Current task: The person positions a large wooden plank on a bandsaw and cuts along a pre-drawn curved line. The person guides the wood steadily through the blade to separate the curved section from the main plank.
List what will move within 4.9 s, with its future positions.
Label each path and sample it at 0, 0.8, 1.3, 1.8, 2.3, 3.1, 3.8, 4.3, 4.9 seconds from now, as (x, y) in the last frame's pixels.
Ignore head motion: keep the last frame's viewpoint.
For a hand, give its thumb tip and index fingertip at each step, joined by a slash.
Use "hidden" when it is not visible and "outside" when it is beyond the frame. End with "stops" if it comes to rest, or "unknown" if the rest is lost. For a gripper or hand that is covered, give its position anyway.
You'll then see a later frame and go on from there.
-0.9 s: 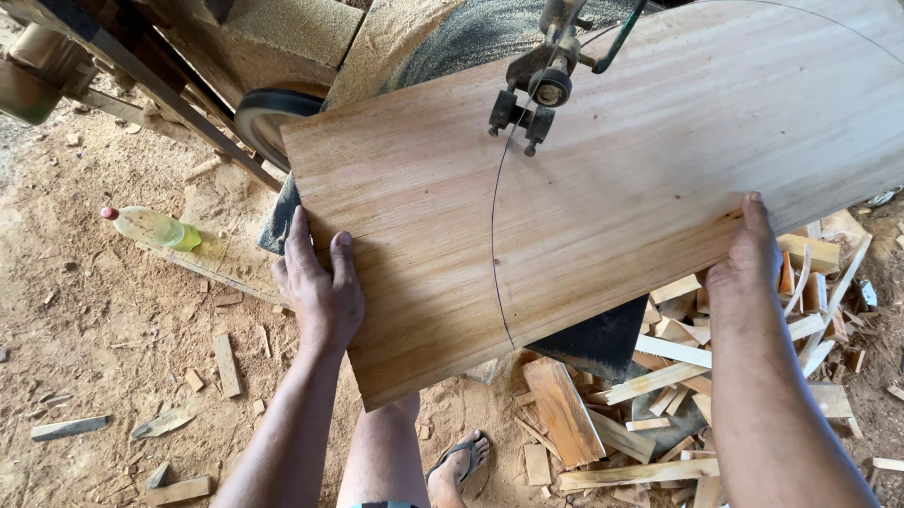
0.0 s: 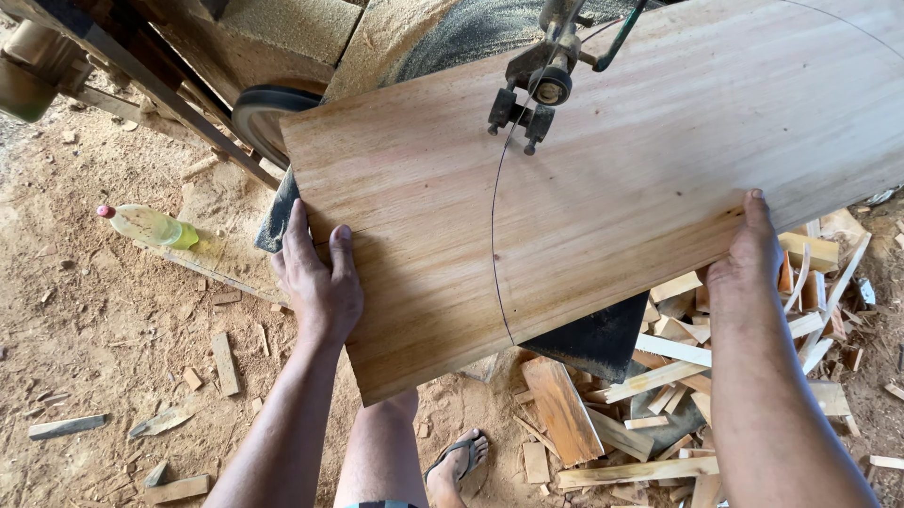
left hand: (341, 230)/(294, 203) (340, 225)/(292, 197) (342, 219)/(295, 192) (341, 215)/(295, 188) (341, 211)/(295, 182) (343, 206)/(296, 179) (343, 202)/(296, 172) stops

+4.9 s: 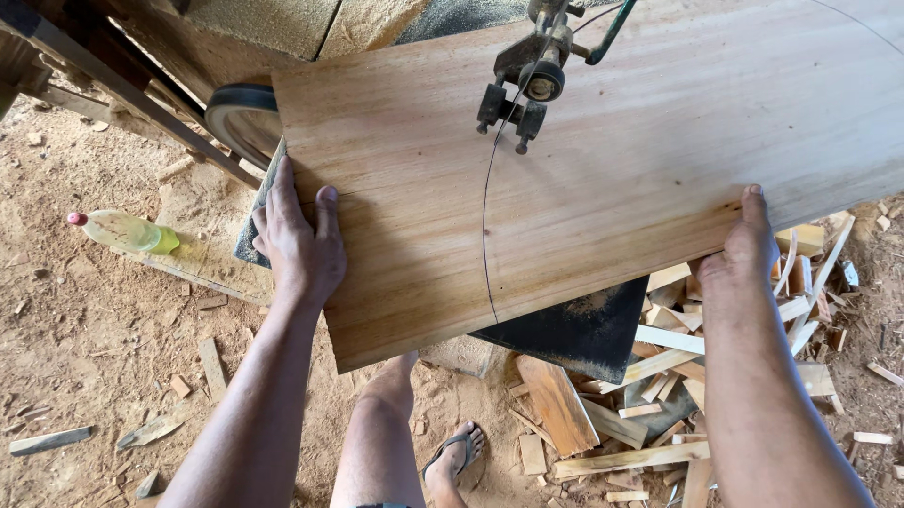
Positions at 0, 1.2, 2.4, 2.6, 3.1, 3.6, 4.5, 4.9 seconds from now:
left hand: (329, 190)/(279, 160) (328, 185)/(282, 152) (332, 174)/(287, 140) (332, 171)/(287, 136) (335, 165)/(290, 130) (335, 160)/(288, 125) (371, 263)/(331, 222) (402, 345)/(343, 218)
right hand: (752, 187)/(741, 206) (753, 196)/(739, 211) (754, 197)/(742, 213) (755, 197)/(743, 215) (758, 198)/(745, 213) (757, 198)/(744, 214) (778, 198)/(756, 201) (814, 180)/(780, 190)

